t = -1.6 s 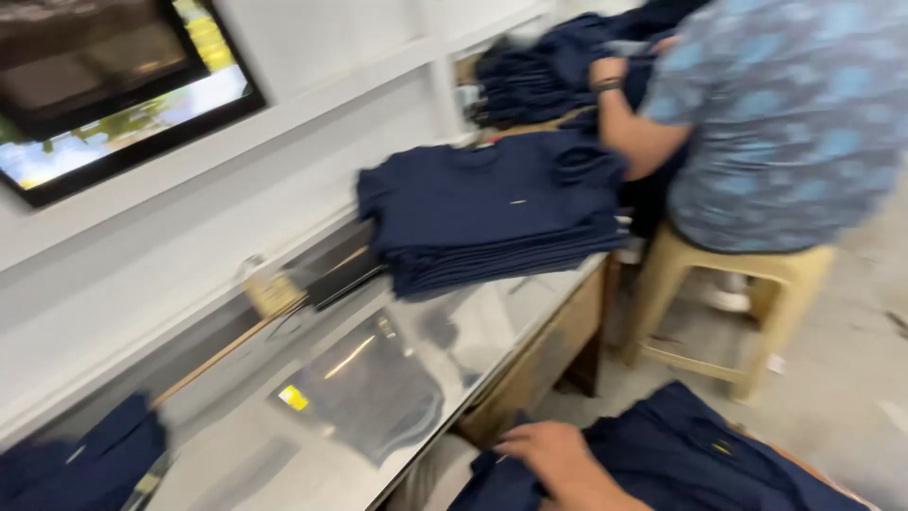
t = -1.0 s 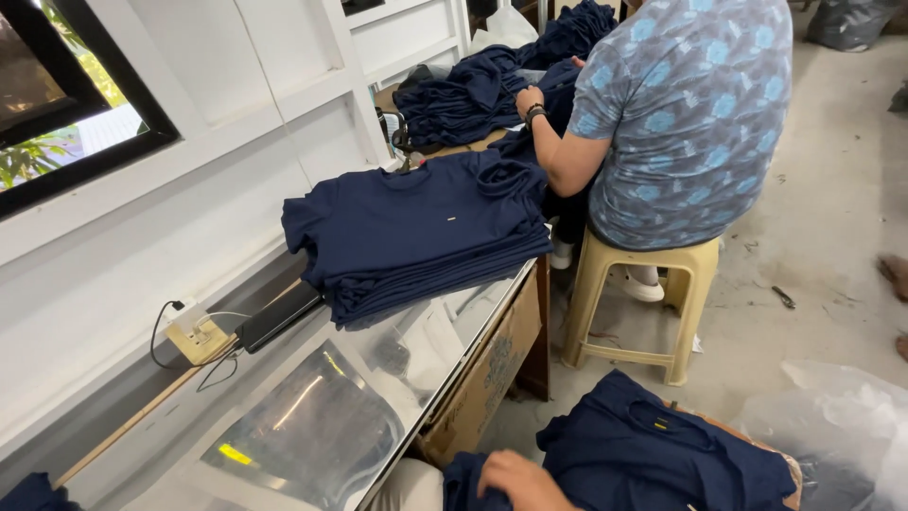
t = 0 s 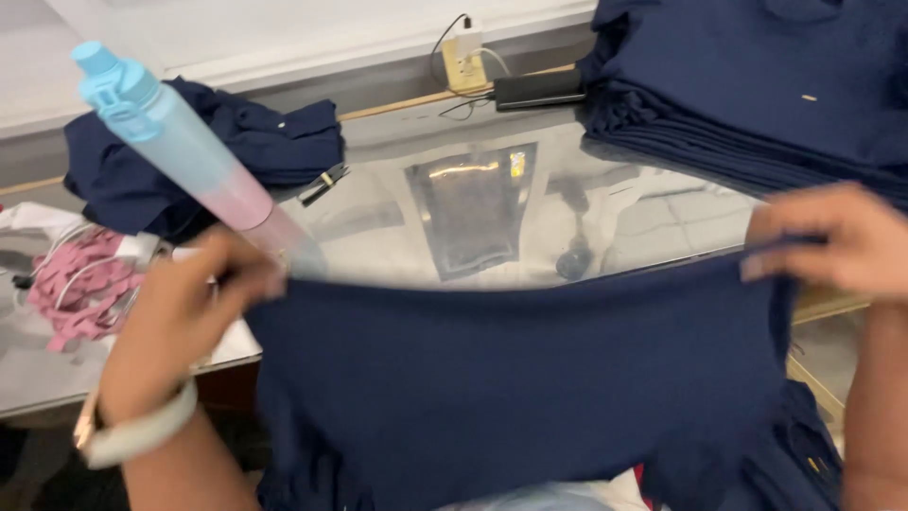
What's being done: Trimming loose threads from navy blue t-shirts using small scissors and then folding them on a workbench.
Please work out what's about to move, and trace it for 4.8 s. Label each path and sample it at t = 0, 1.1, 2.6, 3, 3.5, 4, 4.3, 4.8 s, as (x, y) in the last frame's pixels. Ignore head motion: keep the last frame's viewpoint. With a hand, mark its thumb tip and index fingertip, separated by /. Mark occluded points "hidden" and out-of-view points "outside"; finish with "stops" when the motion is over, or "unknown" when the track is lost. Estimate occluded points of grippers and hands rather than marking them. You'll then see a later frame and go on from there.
navy blue t-shirt: (518, 386) (504, 246) (496, 239) (488, 238) (486, 236) (488, 226) (477, 220) (466, 217)
left hand: (263, 237)/(264, 232) (428, 192)/(431, 183) (411, 166)/(404, 165) (410, 156)/(398, 157) (414, 156)/(398, 150) (407, 147)/(405, 147) (393, 173)/(391, 162) (358, 190)/(354, 177)
right hand: (750, 258)/(759, 255) (604, 166)/(620, 152) (503, 90)/(516, 84) (473, 153)/(486, 138) (464, 145)/(467, 127) (416, 160)/(423, 140) (419, 179)/(419, 131) (417, 181)/(419, 122)

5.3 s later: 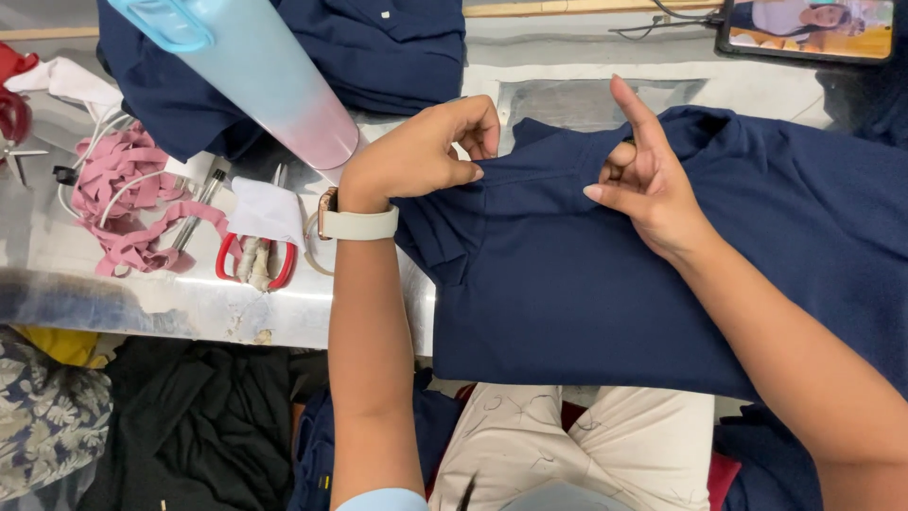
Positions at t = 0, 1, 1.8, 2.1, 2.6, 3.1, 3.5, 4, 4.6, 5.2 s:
navy blue t-shirt: (645, 263) (643, 263) (649, 258) (649, 258) (648, 258) (653, 263) (652, 261) (650, 252) (651, 255) (654, 245)
small black thread snips: (432, 123) (432, 123) (527, 125) (527, 143) (538, 144) (485, 137) (446, 124) (469, 94) (553, 99) (540, 89)
left hand: (475, 176)/(486, 154) (584, 148)/(578, 146) (558, 139)/(534, 115) (546, 166)/(537, 142) (556, 168)/(548, 141) (502, 182)/(482, 154) (466, 173)/(450, 144) (463, 123)/(460, 105) (561, 112)/(552, 104) (563, 98)/(551, 89)
right hand: (586, 190)/(618, 82) (586, 188)/(607, 89) (591, 186)/(613, 90) (592, 187)/(614, 93) (588, 189)/(611, 92) (595, 181)/(613, 85) (601, 181)/(621, 84) (722, 95)/(728, 51) (734, 126)/(746, 107) (761, 113)/(755, 108)

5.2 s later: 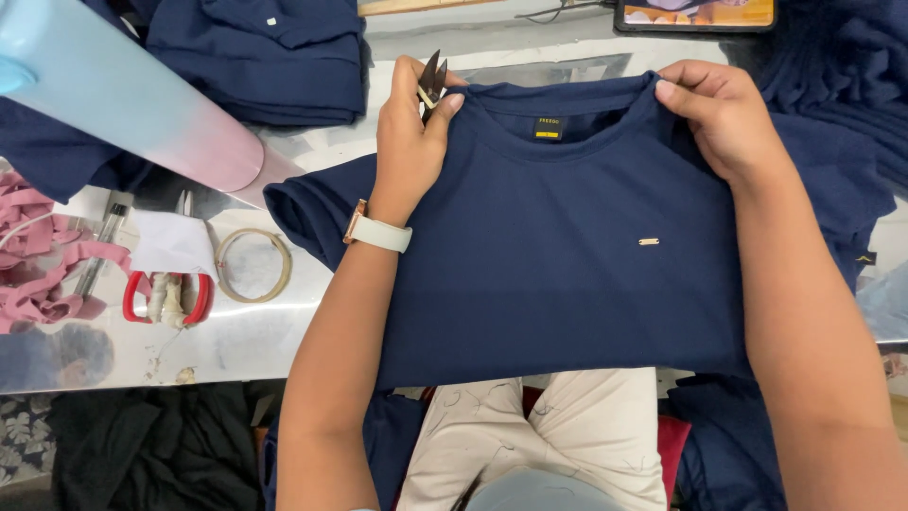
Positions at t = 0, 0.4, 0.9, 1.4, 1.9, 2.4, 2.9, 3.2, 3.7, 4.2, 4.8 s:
navy blue t-shirt: (567, 234) (570, 234) (572, 232) (580, 251) stops
small black thread snips: (428, 91) (427, 89) (426, 85) (514, 123) (498, 117) (510, 126) (508, 131) (510, 133) (502, 147) (510, 148) (491, 145)
left hand: (454, 97)/(439, 89) (457, 92)/(442, 87) (458, 90)/(438, 87) (544, 139)/(526, 127) (529, 123)/(511, 126) (548, 133)/(536, 117) (541, 134)/(523, 133) (544, 136)/(523, 140) (542, 133)/(530, 120) (547, 143)/(569, 122) (521, 125)/(544, 123)
right hand: (654, 92)/(649, 88) (663, 79)/(657, 88) (660, 70)/(653, 82) (585, 137)/(581, 120) (626, 124)/(600, 97) (627, 127)/(600, 95) (610, 158)/(609, 97) (603, 158)/(610, 97) (603, 134)/(619, 136) (664, 95)/(645, 97) (669, 154)/(671, 120)

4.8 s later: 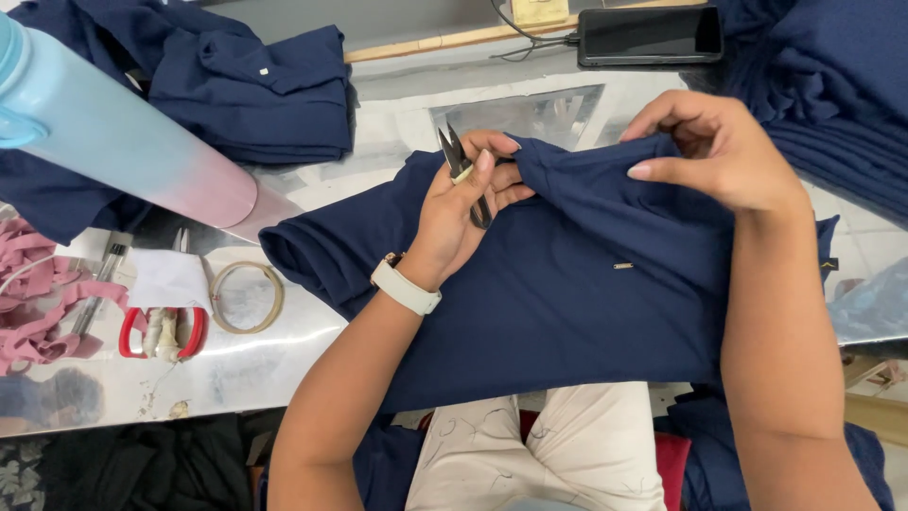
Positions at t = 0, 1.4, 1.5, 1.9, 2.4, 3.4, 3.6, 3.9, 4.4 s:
navy blue t-shirt: (560, 270) (551, 269) (550, 270) (555, 276) (555, 282) stops
small black thread snips: (464, 173) (395, 131) (438, 151) (447, 148) (443, 172) (447, 169) (444, 168) (443, 165) (467, 187)
left hand: (490, 155)/(512, 151) (423, 115)/(421, 137) (469, 139)/(439, 146) (454, 176)/(459, 138) (444, 201)/(464, 153) (470, 189)/(465, 155) (468, 189)/(462, 155) (469, 181)/(467, 162) (492, 206)/(484, 195)
right hand: (631, 175)/(629, 144) (517, 145)/(507, 135) (497, 144)/(486, 122) (516, 146)/(507, 134) (542, 153)/(549, 136) (505, 212)/(508, 183) (500, 215)/(504, 188) (498, 202)/(499, 189) (494, 208)/(502, 201)

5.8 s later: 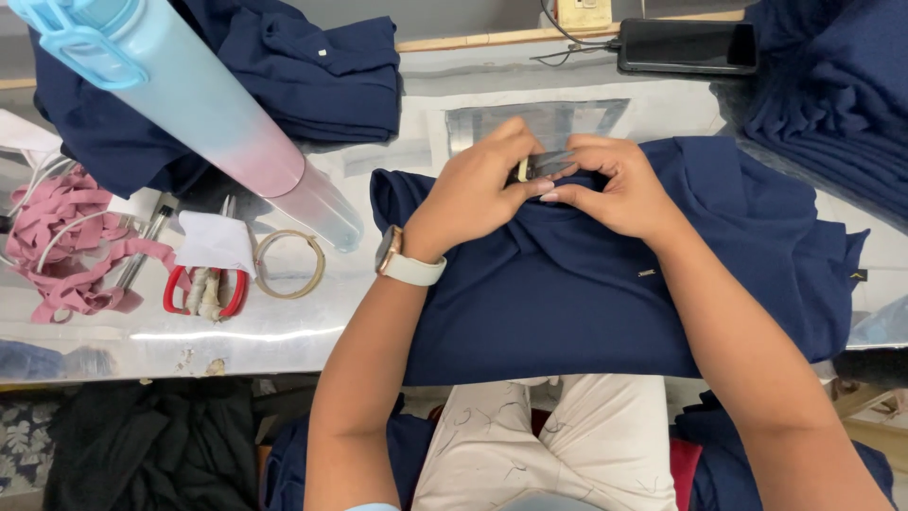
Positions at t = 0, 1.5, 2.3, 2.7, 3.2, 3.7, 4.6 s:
navy blue t-shirt: (599, 263) (610, 255) (593, 245) (596, 246) (648, 309) (661, 269) (659, 275)
small black thread snips: (531, 168) (413, 172) (282, 164) (287, 164) (557, 297) (591, 189) (552, 264)
left hand: (548, 184)/(538, 172) (398, 186)/(406, 170) (322, 154)/(317, 122) (328, 158)/(313, 114) (550, 267)/(610, 243) (619, 195)/(628, 191) (588, 266)/(576, 266)
right hand: (545, 192)/(553, 187) (517, 180)/(516, 133) (470, 207)/(517, 114) (452, 255)/(478, 148) (636, 139)/(641, 109) (645, 350)/(613, 332) (579, 341)/(624, 310)

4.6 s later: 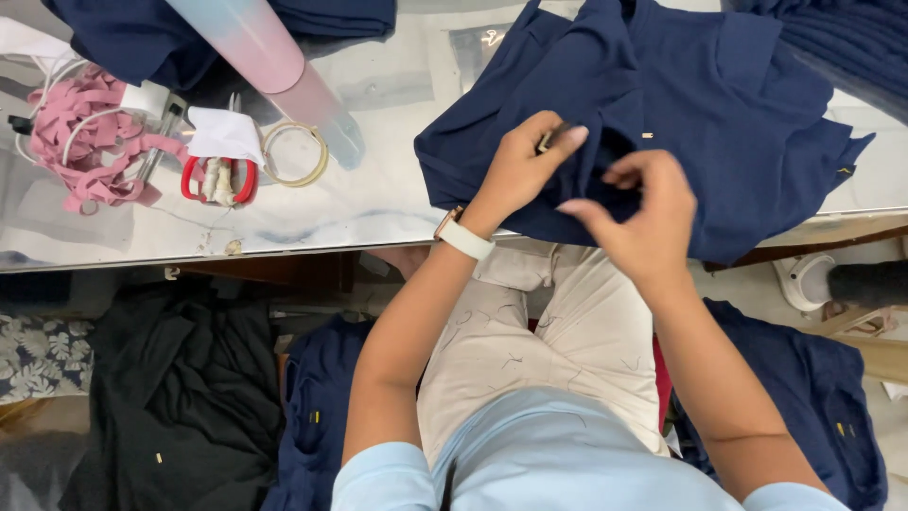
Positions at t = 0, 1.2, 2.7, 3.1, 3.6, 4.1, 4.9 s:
navy blue t-shirt: (645, 135) (644, 139) (649, 144) (652, 142) (650, 147) (654, 151) (642, 148)
small black thread snips: (546, 141) (485, 170) (458, 162) (452, 163) (457, 172) (527, 162) (489, 191)
left hand: (580, 138)/(569, 143) (506, 149)/(509, 179) (476, 145)/(491, 163) (468, 146)/(483, 159) (463, 147)/(478, 160) (505, 157)/(519, 152) (505, 202)/(487, 195)
right hand: (569, 198)/(611, 167) (561, 200)/(566, 193) (535, 215)/(532, 210) (526, 186)/(531, 185) (604, 176)/(600, 188) (530, 220)/(527, 233) (531, 204)/(547, 177)

